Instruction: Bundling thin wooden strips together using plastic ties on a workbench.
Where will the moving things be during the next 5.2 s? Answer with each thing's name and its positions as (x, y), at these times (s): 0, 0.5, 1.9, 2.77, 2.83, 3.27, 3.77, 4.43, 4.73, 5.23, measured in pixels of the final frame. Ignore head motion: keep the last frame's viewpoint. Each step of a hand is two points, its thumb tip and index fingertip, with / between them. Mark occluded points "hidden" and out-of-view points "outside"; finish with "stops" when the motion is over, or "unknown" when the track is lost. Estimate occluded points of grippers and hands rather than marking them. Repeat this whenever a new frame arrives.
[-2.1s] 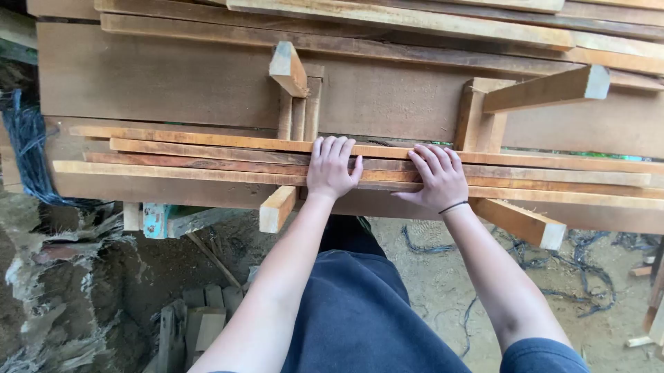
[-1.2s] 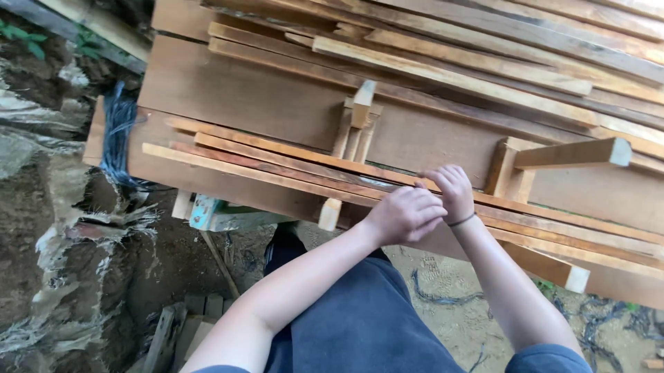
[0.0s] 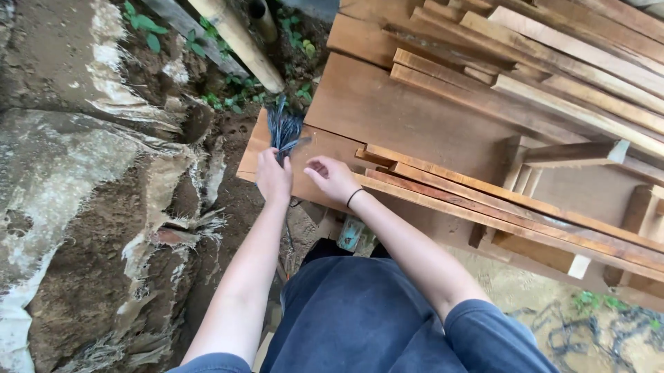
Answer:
black plastic tie: hidden (287, 189) (477, 200) (525, 226) (522, 225) (484, 232) (467, 236) (485, 229) (517, 235) (486, 211)
left hand: (287, 160)/(277, 152) (282, 164)/(279, 163) (442, 211)/(442, 211) (504, 161)/(498, 164) (493, 170)/(490, 176) (415, 224)/(419, 226) (414, 224)/(418, 221) (423, 230)/(417, 226) (448, 230)/(455, 245) (487, 189)/(477, 212)
right hand: (309, 172)/(308, 164) (313, 169)/(314, 161) (477, 147)/(470, 147) (514, 167)/(507, 164) (509, 166)/(504, 164) (460, 183)/(456, 181) (442, 194)/(437, 194) (483, 192)/(485, 194) (513, 197)/(518, 204) (512, 182)/(500, 180)

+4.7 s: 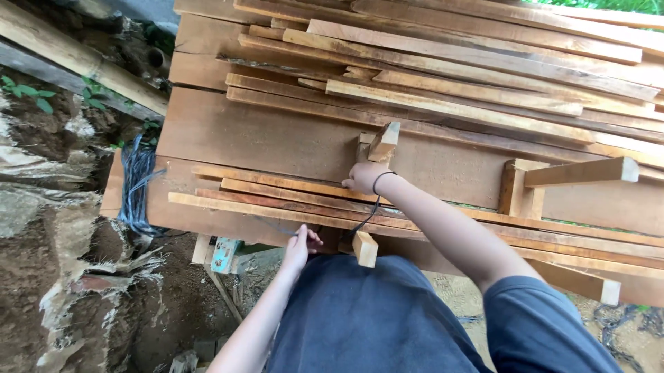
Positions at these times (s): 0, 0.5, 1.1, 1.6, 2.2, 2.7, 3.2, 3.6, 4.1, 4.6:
black plastic tie: (365, 219) (319, 200) (310, 201) (312, 199) (315, 194) (317, 194) (319, 201) stops
left hand: (301, 226)/(313, 239) (311, 179)/(316, 202) (302, 165)/(302, 192) (318, 156)/(317, 174) (316, 186)/(314, 181) (319, 183)/(317, 183) (316, 193)/(312, 190) (319, 184)/(318, 182) stops
right hand: (347, 182)/(358, 188) (335, 168)/(327, 168) (324, 183)/(315, 176) (312, 190)/(311, 188) (320, 177)/(318, 177) (321, 175)/(320, 176) (321, 181)/(322, 182) (324, 175)/(324, 175) (325, 184)/(324, 185) (324, 187)/(321, 182)

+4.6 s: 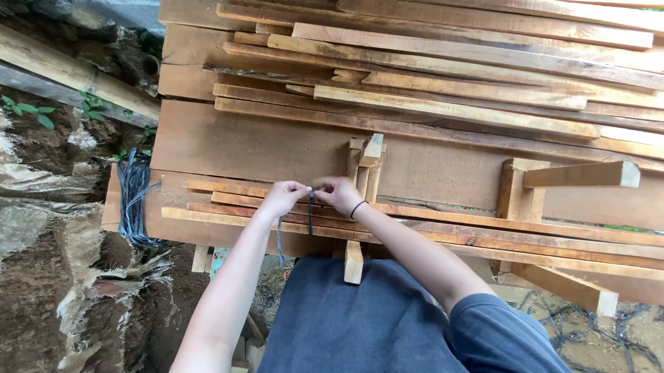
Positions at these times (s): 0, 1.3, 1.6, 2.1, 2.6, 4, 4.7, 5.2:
black plastic tie: (310, 207) (321, 198) (319, 205) (324, 205) (317, 201) (316, 203) (317, 197) (320, 195)
left hand: (305, 191)/(308, 190) (317, 218)/(312, 237) (320, 225)/(312, 243) (322, 227)/(317, 242) (318, 222)/(314, 237) (300, 159)/(298, 164) (307, 187)/(310, 188) (314, 187)/(313, 186)
right hand: (315, 196)/(312, 191) (320, 169)/(317, 178) (320, 173)/(317, 180) (324, 174)/(321, 183) (319, 191)/(319, 190) (314, 185)/(313, 188) (315, 182)/(314, 183) (317, 180)/(318, 180)

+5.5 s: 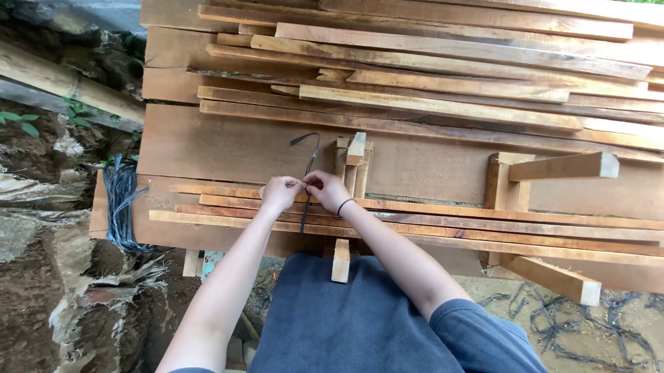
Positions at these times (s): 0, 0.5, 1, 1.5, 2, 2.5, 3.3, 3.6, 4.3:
black plastic tie: hidden hidden hidden hidden hidden hidden (150, 206) (149, 203) (209, 167)
left hand: (301, 187)/(301, 185) (299, 186)/(301, 186) (299, 187)/(302, 187) (293, 180)/(294, 180) (282, 170)/(280, 165) (178, 206)/(178, 203) (142, 215)/(141, 213) (147, 212)/(148, 210) (207, 192)/(211, 186)
right hand: (307, 189)/(305, 181) (311, 188)/(309, 189) (308, 191)/(307, 186) (316, 207)/(313, 206) (323, 190)/(312, 179) (207, 180)/(200, 164) (140, 216)/(146, 209) (152, 210)/(160, 209) (200, 164)/(201, 171)

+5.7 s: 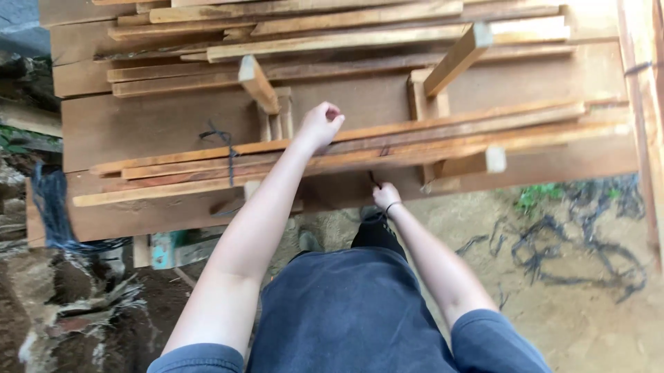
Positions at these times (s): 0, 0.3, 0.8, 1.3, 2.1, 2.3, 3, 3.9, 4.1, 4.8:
black plastic tie: (373, 179) (371, 192) (371, 179) (372, 164) (371, 146) (374, 143) (377, 124) (386, 137) (378, 133) (381, 149)
left hand: (343, 121)/(339, 118) (346, 133)/(340, 138) (370, 144)/(359, 152) (376, 165)/(366, 170) (371, 119)/(378, 125) (379, 99)/(377, 101) (387, 135)/(385, 142) (380, 143)/(379, 141) (378, 143)/(375, 147) (378, 132)/(378, 144)
right hand: (370, 190)/(370, 193) (372, 204)/(373, 206) (368, 202)/(367, 206) (371, 211)/(373, 214) (370, 207)/(368, 205) (373, 218)/(375, 222) (364, 213)/(367, 210) (376, 183)/(377, 198) (382, 183)/(383, 192) (383, 97)/(374, 104)

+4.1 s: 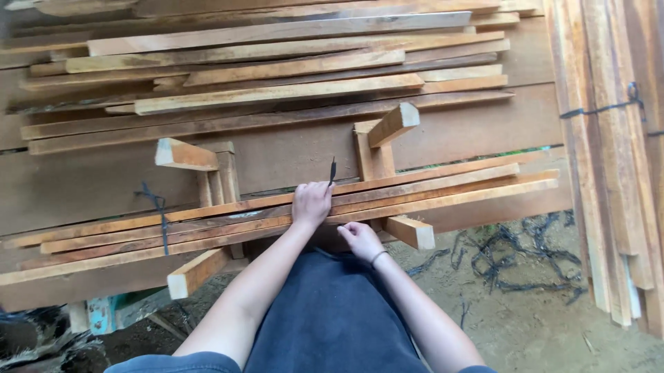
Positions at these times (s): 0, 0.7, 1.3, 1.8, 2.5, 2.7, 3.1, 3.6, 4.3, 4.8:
black plastic tie: (332, 174) (338, 187) (327, 175) (322, 173) (323, 172) (319, 160) (323, 171) (330, 183) (323, 178) (327, 183)
left hand: (332, 186)/(330, 189) (332, 172)/(335, 182) (324, 168)/(333, 177) (323, 168)/(331, 177) (317, 169)/(320, 173) (328, 163)/(330, 167) (314, 160)/(312, 167) (326, 177)/(328, 179) stops
right hand: (339, 227)/(341, 234) (337, 132)/(329, 139) (327, 196)/(330, 196) (326, 191)/(329, 189) (330, 177)/(330, 177) (325, 180)/(324, 179) (328, 173)/(326, 180) (331, 170)/(330, 176) (332, 184)/(326, 176) (331, 188)/(331, 189)

